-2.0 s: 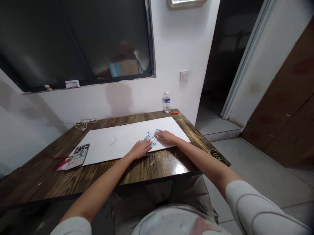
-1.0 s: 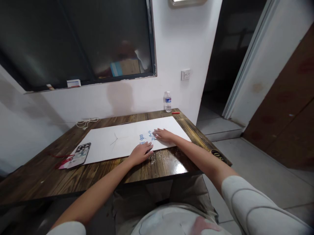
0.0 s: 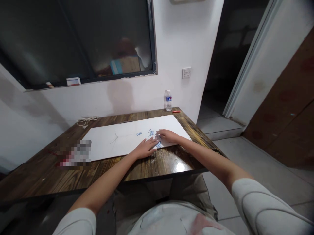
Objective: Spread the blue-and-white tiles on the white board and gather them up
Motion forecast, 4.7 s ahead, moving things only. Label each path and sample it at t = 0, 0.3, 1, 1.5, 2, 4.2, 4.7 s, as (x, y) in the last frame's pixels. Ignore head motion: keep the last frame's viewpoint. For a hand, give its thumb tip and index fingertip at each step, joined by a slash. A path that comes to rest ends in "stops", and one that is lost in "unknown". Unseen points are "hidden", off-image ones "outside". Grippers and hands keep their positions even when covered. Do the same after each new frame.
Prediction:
blue-and-white patterned tile: (139, 134) (139, 134) (139, 134) (139, 134) (146, 130) stops
blue-and-white patterned tile: hidden hidden (137, 140) (137, 139) hidden (135, 146) (135, 146)
left hand: (157, 149)/(159, 141) (147, 145)/(147, 138) (157, 144)/(159, 139) (141, 147)/(142, 141) (151, 131)/(153, 128) (156, 151)/(156, 142) (156, 151)/(156, 142)
right hand: (160, 136)/(156, 135) (158, 142)/(154, 141) (163, 142)/(159, 141) (157, 141)/(153, 136) (154, 143)/(151, 139) (159, 134)/(156, 132) (155, 132)/(154, 130)

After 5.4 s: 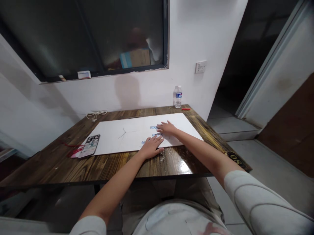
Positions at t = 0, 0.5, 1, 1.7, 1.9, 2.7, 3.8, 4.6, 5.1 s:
blue-and-white patterned tile: (158, 127) (158, 127) (159, 127) (163, 124) stops
blue-and-white patterned tile: hidden hidden (165, 126) (172, 125) stops
left hand: (164, 149)/(165, 140) (164, 150)/(165, 140) (163, 147)/(162, 138) (162, 144)/(161, 135) (165, 148)/(166, 139) (165, 150)/(167, 142) (155, 139)/(155, 141) stops
right hand: (157, 131)/(156, 128) (157, 132)/(155, 129) (159, 128)/(157, 128) (175, 131)/(171, 132) (178, 133)/(175, 136) (178, 135)/(175, 137) (175, 139)/(174, 139) (173, 136)/(174, 135) (175, 127)/(175, 128)

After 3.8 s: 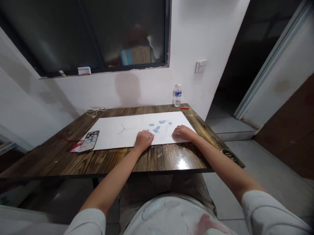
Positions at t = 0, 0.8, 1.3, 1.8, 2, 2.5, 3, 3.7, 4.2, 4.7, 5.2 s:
left hand: (153, 136)/(153, 138) (153, 136)/(153, 139) (153, 136)/(152, 139) (146, 136)/(149, 134) (150, 136)/(150, 135) (142, 137)/(147, 133) (143, 144)/(146, 142) (142, 144)/(146, 140) (144, 143)/(145, 142) stops
right hand: (173, 136)/(172, 137) (171, 134)/(172, 133) (173, 125)/(173, 126) unknown

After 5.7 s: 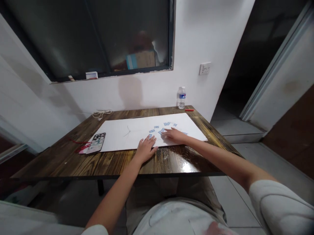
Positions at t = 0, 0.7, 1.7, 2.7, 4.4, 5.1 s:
right hand: (165, 138)/(160, 136) (171, 135)/(167, 132) (176, 134)/(173, 131) (179, 128)/(176, 126) (171, 123)/(173, 122) (169, 125)/(167, 124)

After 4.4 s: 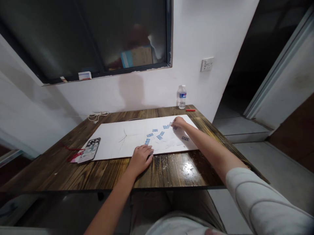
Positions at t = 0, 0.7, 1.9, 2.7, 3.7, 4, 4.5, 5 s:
blue-and-white patterned tile: (150, 135) (150, 135) (150, 135) (150, 135) (150, 134) (150, 134) (150, 135) (158, 135)
blue-and-white patterned tile: (148, 141) (148, 141) (149, 141) (162, 138) (160, 135) (160, 135) (162, 139) (165, 143)
left hand: (152, 155)/(155, 151) (152, 155)/(155, 150) (152, 146)/(156, 145) (163, 140)/(164, 141) (157, 133)/(158, 132) (156, 136)/(160, 133) (159, 137)/(162, 135) (160, 135)/(158, 136)
right hand: (171, 125)/(174, 124) (169, 128)/(167, 127) (157, 154)/(157, 154) (163, 137)/(164, 139) (167, 149)/(169, 148) (166, 153)/(168, 150) (166, 151)/(168, 152) (164, 143)/(166, 144)

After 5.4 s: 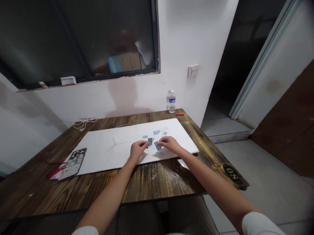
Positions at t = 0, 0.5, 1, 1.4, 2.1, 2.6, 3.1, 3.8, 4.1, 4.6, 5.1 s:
blue-and-white patterned tile: (158, 146) (153, 143) (153, 144) (153, 144) (152, 144) (155, 140) (152, 144) (147, 139) (145, 139) (147, 140) (151, 142)
blue-and-white patterned tile: (175, 145) (175, 145) (175, 145) (175, 145) (175, 145) (175, 145) (175, 145) (175, 145) (169, 147) (158, 152) (153, 144)
right hand: (157, 143)/(158, 145) (154, 142)/(155, 143) (154, 142)/(155, 144) (153, 142)/(155, 145) (152, 145)/(154, 145) (156, 141)/(157, 142) (152, 145)/(153, 145) (153, 149)/(155, 148) (163, 163)/(159, 157) (156, 153)/(159, 154) (153, 144)/(156, 145)

